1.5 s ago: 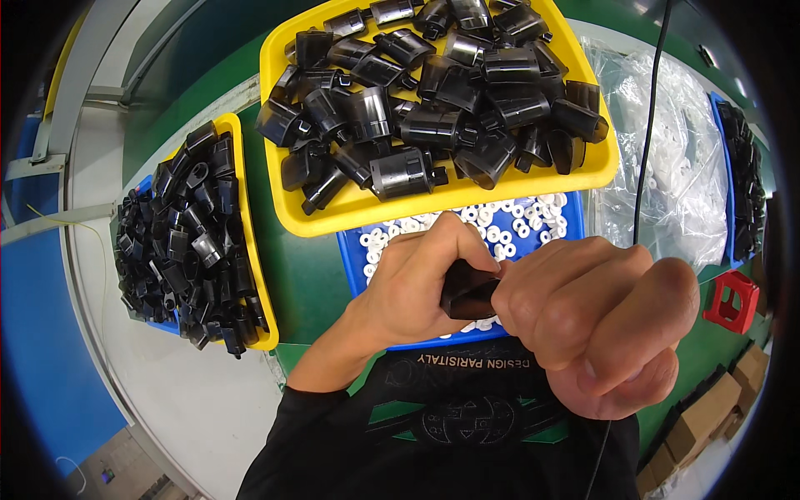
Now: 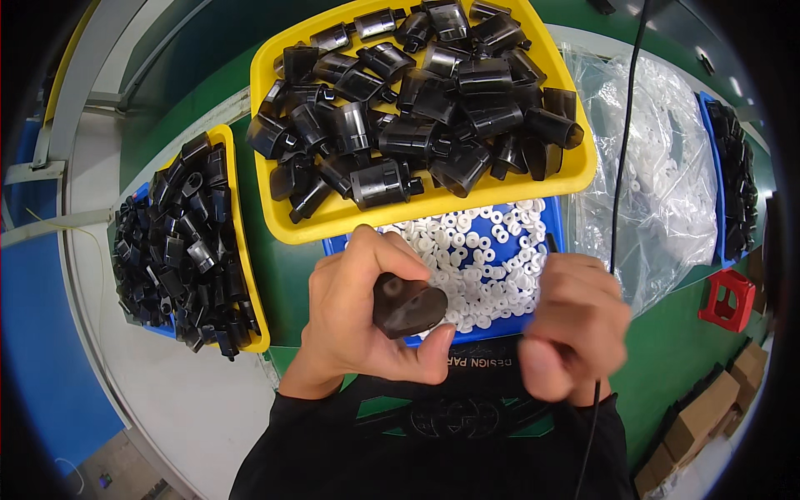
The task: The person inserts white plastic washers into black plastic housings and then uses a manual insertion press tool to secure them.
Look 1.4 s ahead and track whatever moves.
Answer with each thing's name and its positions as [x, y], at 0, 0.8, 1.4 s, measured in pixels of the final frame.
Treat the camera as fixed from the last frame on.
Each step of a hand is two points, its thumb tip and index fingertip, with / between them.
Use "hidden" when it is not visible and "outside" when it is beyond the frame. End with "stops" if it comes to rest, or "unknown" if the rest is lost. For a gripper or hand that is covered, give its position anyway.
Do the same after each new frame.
black plastic housing: [408, 306] outside outside
dark rod-shaped press tool: [551, 245] [508, 229] [511, 226]
left hand: [450, 324]/[411, 271] outside [380, 21]/[358, 13]
right hand: [508, 340]/[534, 326] [451, 279]/[437, 258] [455, 277]/[445, 260]

